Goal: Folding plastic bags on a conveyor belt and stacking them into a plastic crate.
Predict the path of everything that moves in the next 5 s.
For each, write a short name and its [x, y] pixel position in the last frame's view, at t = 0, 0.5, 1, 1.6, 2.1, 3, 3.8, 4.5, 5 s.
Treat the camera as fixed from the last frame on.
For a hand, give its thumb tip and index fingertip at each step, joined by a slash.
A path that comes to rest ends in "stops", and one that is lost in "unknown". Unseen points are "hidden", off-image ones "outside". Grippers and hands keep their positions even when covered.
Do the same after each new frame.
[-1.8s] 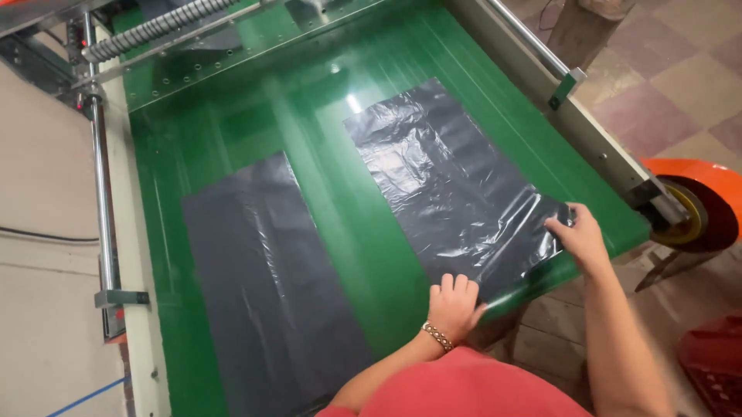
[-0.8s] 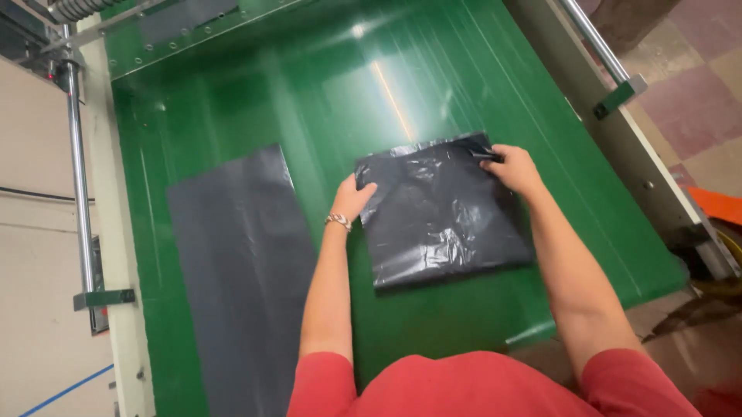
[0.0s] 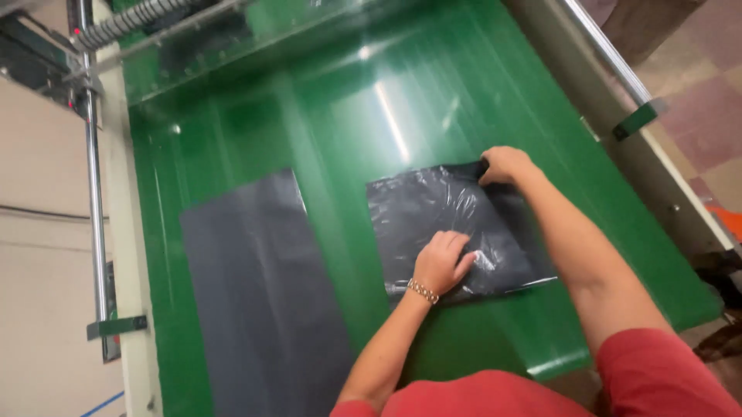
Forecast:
black plastic bag: [458, 232] [450, 248] [448, 250] [450, 243] [453, 261] [466, 261] [471, 258] [490, 261] [483, 262]
left hand: [475, 253]/[468, 239] [367, 223]/[409, 224] [394, 258]/[381, 245] [395, 260]/[394, 252] [380, 249]/[363, 234] [428, 241]/[422, 236] [446, 318]/[437, 317] [457, 265]/[438, 247] outside
right hand: [478, 184]/[484, 167] [507, 242]/[504, 232] [492, 255]/[505, 249] [470, 165]/[471, 165] [491, 261]/[493, 260] [516, 216]/[520, 205] [456, 321]/[445, 285] [524, 287]/[539, 272] outside

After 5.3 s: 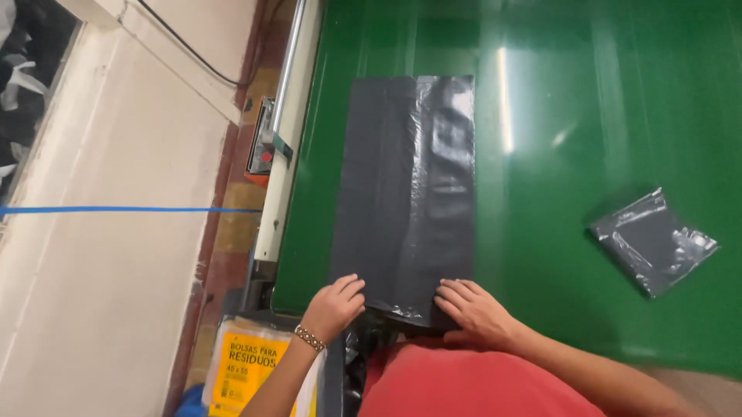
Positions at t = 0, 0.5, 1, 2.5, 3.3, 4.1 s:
black plastic bag: [408, 199] [406, 181] [420, 150] [408, 162] [441, 180] [646, 245]
left hand: [362, 306]/[358, 303] [347, 214]/[355, 246] [369, 114]/[363, 115] [362, 183]/[358, 184] [417, 162]/[404, 166] [644, 223]/[625, 214]
right hand: [446, 341]/[437, 299] [444, 260]/[442, 255] [459, 98]/[465, 91] [437, 185]/[425, 167] [455, 183]/[451, 185] [703, 259]/outside

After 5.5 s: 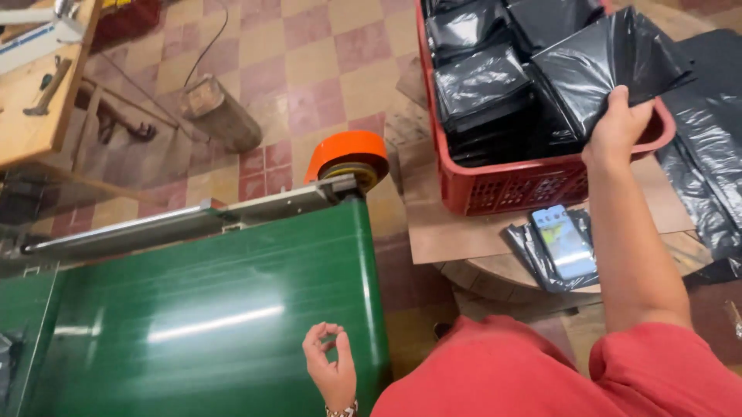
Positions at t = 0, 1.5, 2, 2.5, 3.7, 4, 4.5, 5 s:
black plastic bag: hidden hidden hidden hidden [110, 415] [110, 415] [248, 371] [244, 412]
left hand: [338, 336]/[324, 325] outside outside outside [376, 397]/[326, 407] [391, 390]/[333, 392] [380, 384]/[336, 397] outside

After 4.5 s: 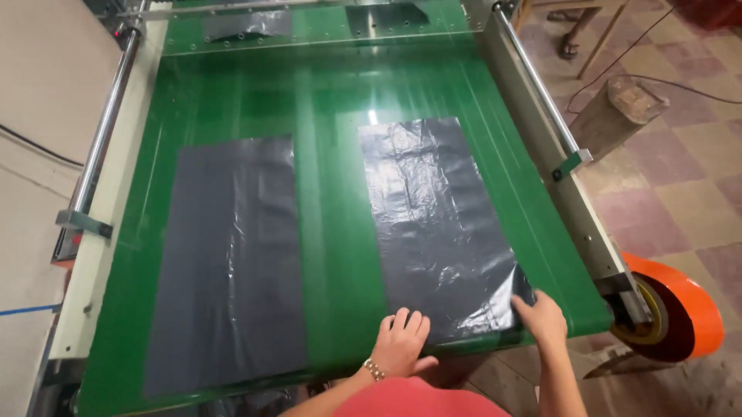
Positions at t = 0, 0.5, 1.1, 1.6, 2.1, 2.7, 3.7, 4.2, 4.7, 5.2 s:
black plastic bag: [441, 229] [436, 247] [412, 240] [413, 240] [408, 261] [416, 266] [443, 275] stops
black plastic bag: [230, 264] [230, 264] [230, 264] [230, 264] [230, 264] [230, 264] [230, 264] [230, 264] [203, 262] [194, 268]
left hand: [435, 362]/[425, 318] [397, 353]/[390, 350] [360, 195]/[353, 193] [403, 227]/[392, 214] [328, 237]/[356, 238] [417, 276]/[407, 244] [414, 270]/[401, 270] [377, 335]/[360, 288] [279, 378]/[265, 344] [259, 374]/[246, 345]
right hand: [514, 297]/[524, 304] [546, 346]/[521, 314] [454, 202]/[461, 199] [440, 203]/[449, 192] [463, 274]/[456, 269] [398, 266]/[408, 237] [457, 306]/[451, 300] [415, 328]/[422, 325] [289, 335]/[283, 313] [256, 330]/[251, 336]

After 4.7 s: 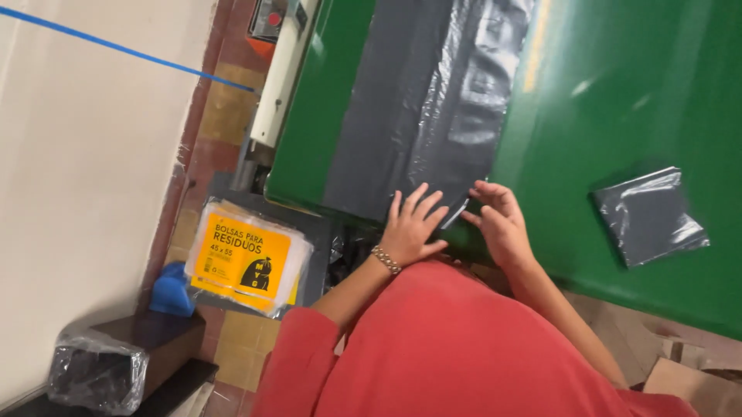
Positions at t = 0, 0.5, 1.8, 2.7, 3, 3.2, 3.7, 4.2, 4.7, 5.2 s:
black plastic bag: [431, 98] [423, 101] [443, 94] [434, 105] [431, 114] [434, 113] [451, 143] [471, 144] [528, 163] [662, 216]
left hand: [447, 244]/[446, 208] [425, 231]/[425, 201] [405, 15]/[399, 8] [349, 47]/[384, 66] [369, 104]/[351, 76] [381, 148]/[375, 123] [422, 183]/[424, 183] [454, 118]/[438, 115] [514, 153]/[508, 140] [657, 183]/[642, 173]
right hand: [482, 213]/[483, 188] [458, 194]/[446, 197] [513, 59]/[523, 53] [487, 134]/[484, 128] [486, 149]/[481, 146] [489, 152]/[484, 148] [418, 187]/[411, 181] [479, 166]/[476, 163] [522, 190]/[547, 183] [677, 243]/[738, 247]

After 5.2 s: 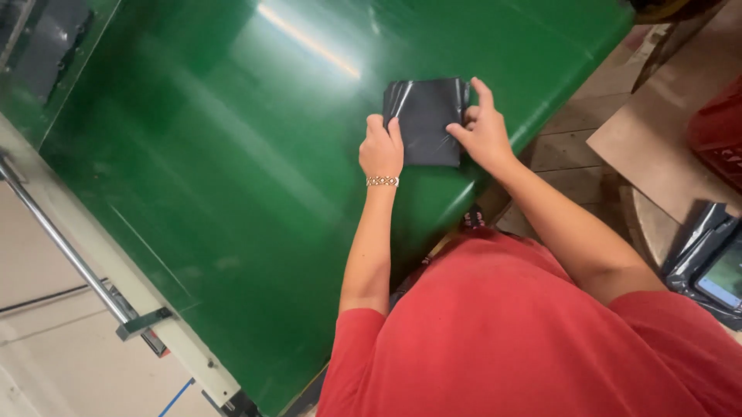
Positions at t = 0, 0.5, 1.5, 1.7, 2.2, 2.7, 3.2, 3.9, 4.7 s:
black plastic bag: [427, 120] [424, 120] [449, 232] [474, 203] [681, 249] outside hidden hidden hidden
black plastic bag: [425, 123] [425, 122] [448, 241] [474, 211] [697, 256] outside outside outside hidden
left hand: [393, 120]/[382, 124] [404, 113]/[378, 114] [439, 222]/[432, 201] [426, 222]/[367, 184] [637, 225]/[639, 191] outside outside outside [619, 267]/[637, 246]
right hand: [450, 126]/[473, 80] [448, 130]/[465, 84] [439, 225]/[425, 199] [508, 204]/[510, 181] outside outside outside outside [672, 238]/[688, 237]

